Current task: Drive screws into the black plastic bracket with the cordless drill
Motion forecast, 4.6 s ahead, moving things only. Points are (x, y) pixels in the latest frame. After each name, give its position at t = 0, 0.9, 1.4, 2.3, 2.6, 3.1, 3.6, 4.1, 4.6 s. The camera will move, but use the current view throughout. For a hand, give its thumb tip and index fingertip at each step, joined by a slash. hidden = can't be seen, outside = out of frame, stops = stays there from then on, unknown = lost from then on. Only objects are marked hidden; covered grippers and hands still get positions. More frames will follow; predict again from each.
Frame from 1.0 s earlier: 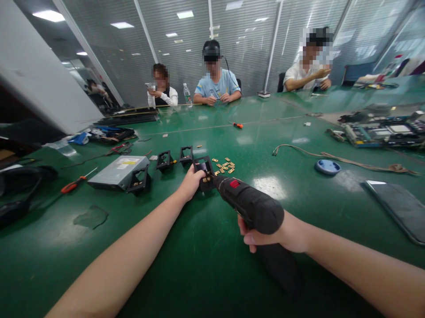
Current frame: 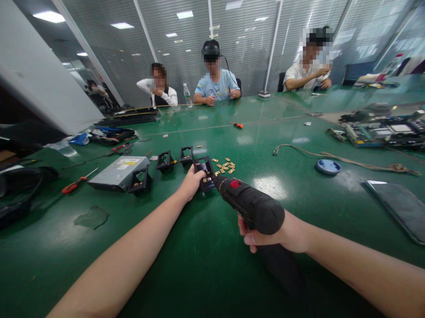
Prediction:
left hand: (206, 174)/(204, 167) (206, 174)/(204, 167) (206, 175)/(205, 168) (207, 170)/(205, 166) (203, 162)/(205, 164) (199, 161)/(206, 167) stops
right hand: (243, 251)/(224, 200) (243, 251)/(223, 203) (243, 253)/(224, 199) (243, 251)/(224, 198) (243, 251)/(224, 197) (243, 251)/(224, 196) (242, 252)/(226, 195) (243, 253)/(223, 210) (243, 253)/(225, 218)

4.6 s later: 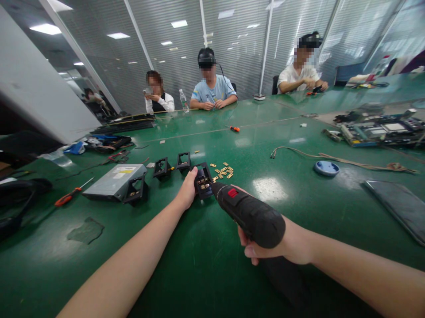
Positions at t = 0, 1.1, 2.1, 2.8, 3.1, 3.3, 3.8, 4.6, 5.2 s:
left hand: (197, 167)/(204, 170) (197, 167)/(204, 171) (198, 167)/(204, 171) (197, 167)/(204, 172) (198, 169)/(203, 171) (200, 172)/(202, 172) (203, 178)/(203, 173) stops
right hand: (244, 267)/(225, 228) (244, 267)/(221, 210) (244, 267)/(222, 215) (245, 268)/(226, 206) (243, 268)/(223, 214) (244, 269)/(222, 213) (243, 269)/(224, 204) (243, 271)/(232, 192) (245, 274)/(230, 197)

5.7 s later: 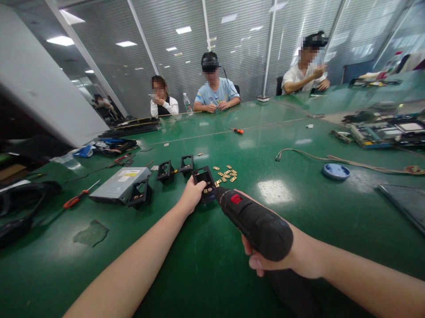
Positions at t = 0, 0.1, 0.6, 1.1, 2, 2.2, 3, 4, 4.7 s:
right hand: (251, 285)/(225, 223) (250, 285)/(226, 227) (251, 283)/(251, 255) (252, 279)/(243, 239) (258, 288)/(242, 254) (257, 291)/(245, 259) (255, 285)/(244, 255) (253, 286)/(248, 260) (254, 284)/(247, 256)

